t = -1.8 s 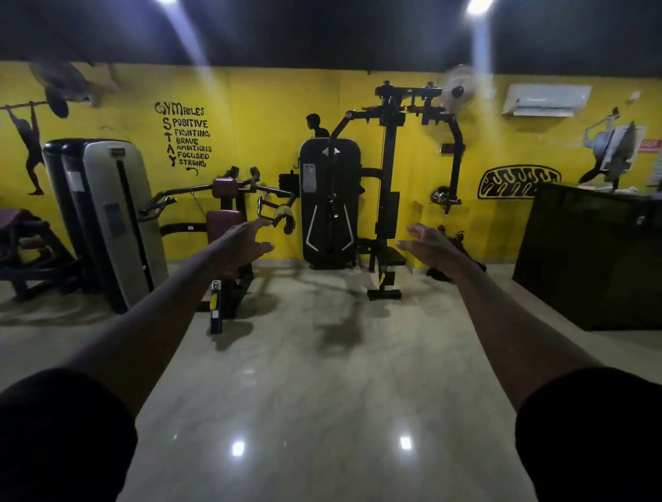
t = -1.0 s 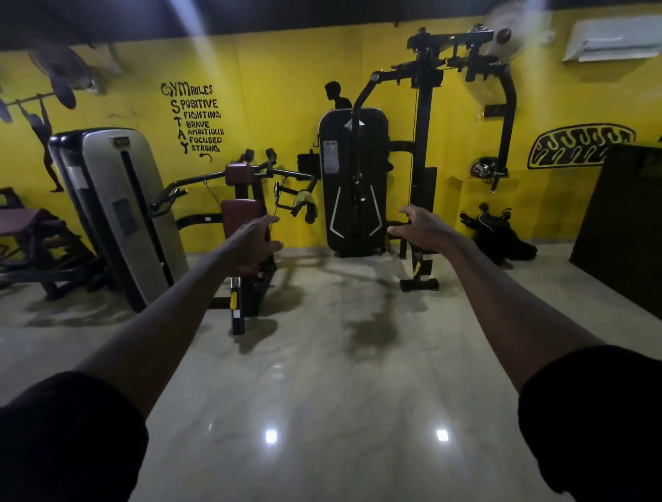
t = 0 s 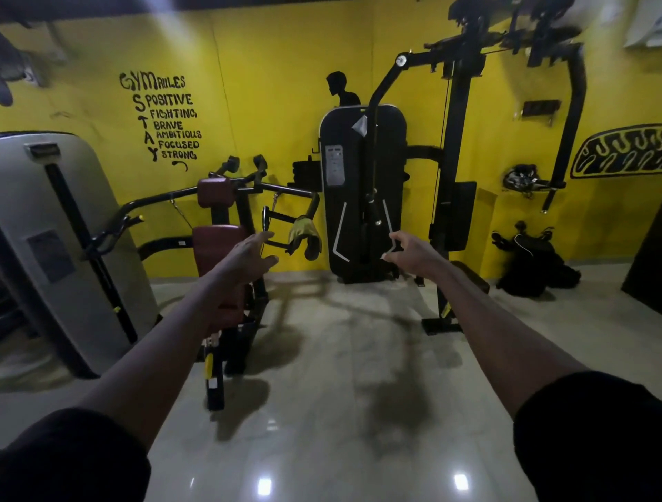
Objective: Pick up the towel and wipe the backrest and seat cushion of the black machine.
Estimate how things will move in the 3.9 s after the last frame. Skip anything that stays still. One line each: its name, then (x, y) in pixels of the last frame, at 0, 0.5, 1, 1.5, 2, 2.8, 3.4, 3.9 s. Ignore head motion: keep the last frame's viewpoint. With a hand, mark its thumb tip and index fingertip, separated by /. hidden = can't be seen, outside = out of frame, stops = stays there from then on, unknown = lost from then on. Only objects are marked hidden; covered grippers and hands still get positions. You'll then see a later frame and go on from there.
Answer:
yellow and grey towel: (304, 234) (304, 234) (304, 234) (304, 234) (306, 233) (352, 211) (402, 201) (423, 191)
left hand: (275, 260)/(270, 233) (283, 219)/(279, 202) (282, 202)/(279, 189) (280, 204)/(277, 194) (282, 206)/(278, 198) (321, 197)/(320, 191) (390, 185)/(384, 193) (409, 188)/(409, 188)
right hand: (383, 258)/(392, 235) (353, 211)/(359, 197) (330, 206)/(333, 196) (314, 207)/(315, 206) (305, 219)/(307, 219) (351, 189)/(351, 193) (414, 172)/(416, 176) (448, 167)/(450, 169)

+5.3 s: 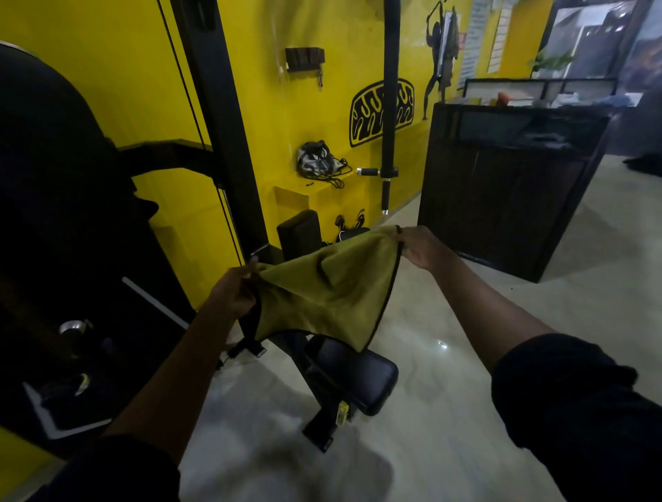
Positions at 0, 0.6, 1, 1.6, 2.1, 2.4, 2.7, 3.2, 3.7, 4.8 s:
yellow and grey towel: (329, 291) (339, 289) (339, 277) (338, 277) (325, 267) (333, 274) (327, 257) (335, 281) (344, 279) (306, 222)
left hand: (260, 267)/(261, 271) (273, 262)/(276, 255) (263, 251)/(260, 261) (293, 223)/(291, 232) (314, 247)/(310, 227) (317, 272)/(317, 254) (294, 253)/(306, 254) (318, 264)/(318, 248) (298, 252)/(298, 245) (278, 230)/(281, 225)
right hand: (395, 235)/(394, 237) (402, 233)/(402, 226) (402, 236)/(401, 230) (361, 219)/(366, 229) (328, 244)/(336, 213) (330, 237)/(336, 230) (334, 242)/(334, 226) (333, 278)/(339, 249) (336, 265)/(343, 250) (301, 216)/(310, 204)

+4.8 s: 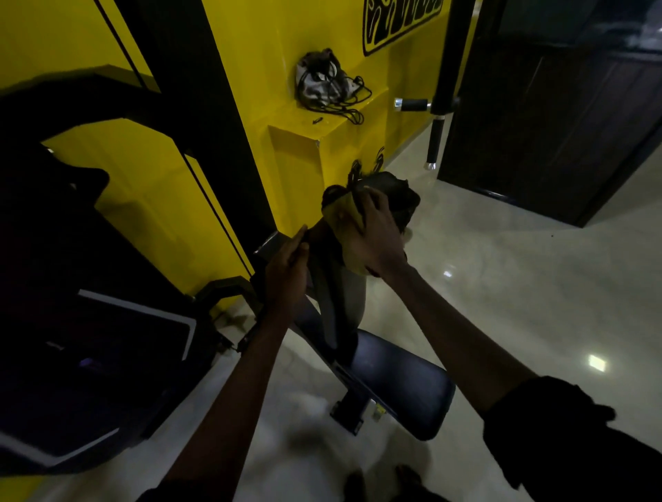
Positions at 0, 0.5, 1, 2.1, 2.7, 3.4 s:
yellow and grey towel: (350, 226) (332, 238) (358, 270) (371, 246) (360, 267) (349, 298)
left hand: (302, 244)/(304, 229) (259, 235)/(311, 235) (323, 236)/(309, 230) (329, 219)/(324, 209) (323, 234)/(314, 228) (336, 264)/(302, 239)
right hand: (341, 217)/(352, 191) (321, 244)/(334, 213) (349, 270)/(371, 238) (375, 217)/(369, 210) (356, 253)/(372, 238) (356, 287)/(370, 277)

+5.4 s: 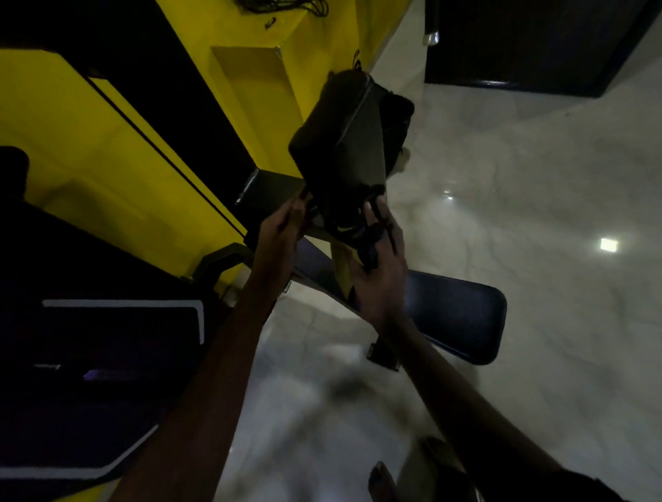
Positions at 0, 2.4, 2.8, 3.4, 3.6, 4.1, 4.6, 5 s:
yellow and grey towel: (354, 248) (374, 295) (385, 292) (400, 239) (408, 230) (398, 170) (399, 170) (389, 174)
right hand: (347, 246)/(374, 203) (385, 273)/(372, 286) (393, 264)/(383, 272) (392, 217)/(385, 209) (393, 204)/(383, 207) (398, 152)/(373, 142) (390, 145)/(369, 146) (387, 162)/(372, 156)

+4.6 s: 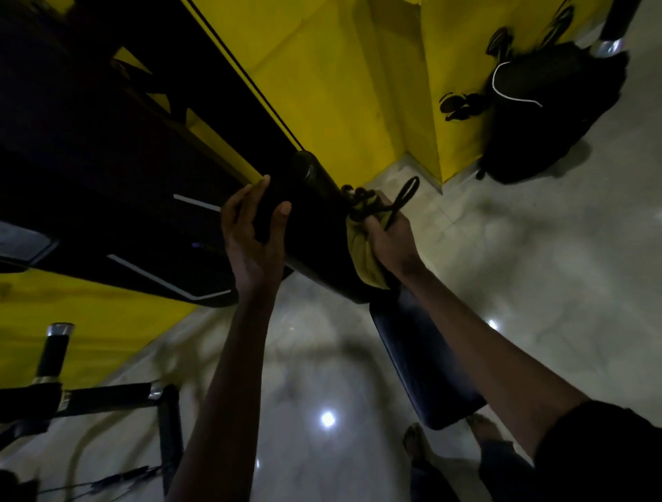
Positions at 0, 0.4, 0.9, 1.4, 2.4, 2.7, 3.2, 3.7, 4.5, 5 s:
yellow and grey towel: (366, 240) (361, 237) (397, 277) (433, 335) (405, 356) (385, 332) (389, 336) (398, 341) (401, 325) (413, 314)
left hand: (282, 205)/(260, 183) (305, 249)/(272, 236) (322, 271)/(302, 260) (357, 336)/(349, 324) (424, 395)/(392, 372) (423, 397)/(392, 374) (422, 407)/(412, 389) (415, 401)/(407, 384) (405, 369)/(397, 355) (392, 331)/(388, 319)
right hand: (361, 216)/(357, 202) (361, 227)/(356, 213) (392, 250)/(390, 254) (421, 325)/(416, 314) (414, 371)/(393, 349) (385, 343)/(374, 320) (383, 360)/(381, 345) (394, 358)/(385, 332) (394, 332)/(386, 306) (404, 310)/(405, 290)

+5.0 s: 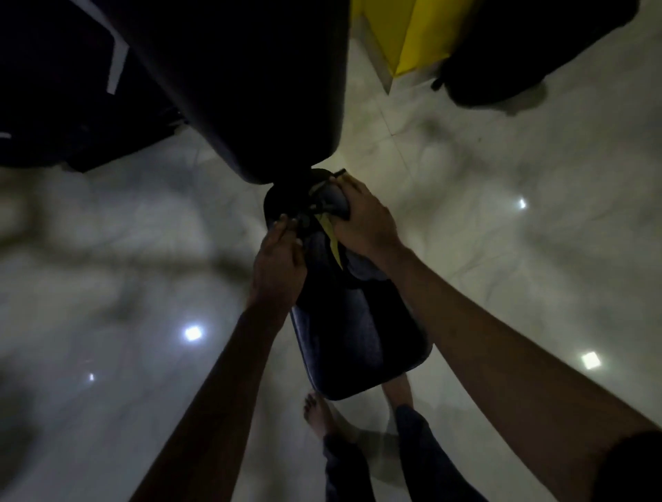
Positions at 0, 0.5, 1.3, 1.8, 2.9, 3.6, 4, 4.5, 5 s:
yellow and grey towel: (339, 223) (347, 211) (381, 263) (393, 291) (352, 322) (335, 372) (326, 381) (332, 393) (354, 393)
left hand: (297, 244)/(293, 225) (307, 239)/(294, 210) (307, 241)/(295, 211) (320, 255)/(309, 231) (265, 272)/(292, 275) (268, 277)/(288, 268) (280, 297)/(291, 272) (290, 302)/(290, 271) (309, 331)/(319, 296)
right hand: (327, 213)/(333, 182) (334, 196)/(335, 172) (375, 252)/(379, 228) (386, 287)/(396, 257) (315, 345)/(321, 292) (305, 388)/(298, 341) (304, 392)/(297, 345) (309, 407)/(307, 360) (352, 385)/(394, 368)

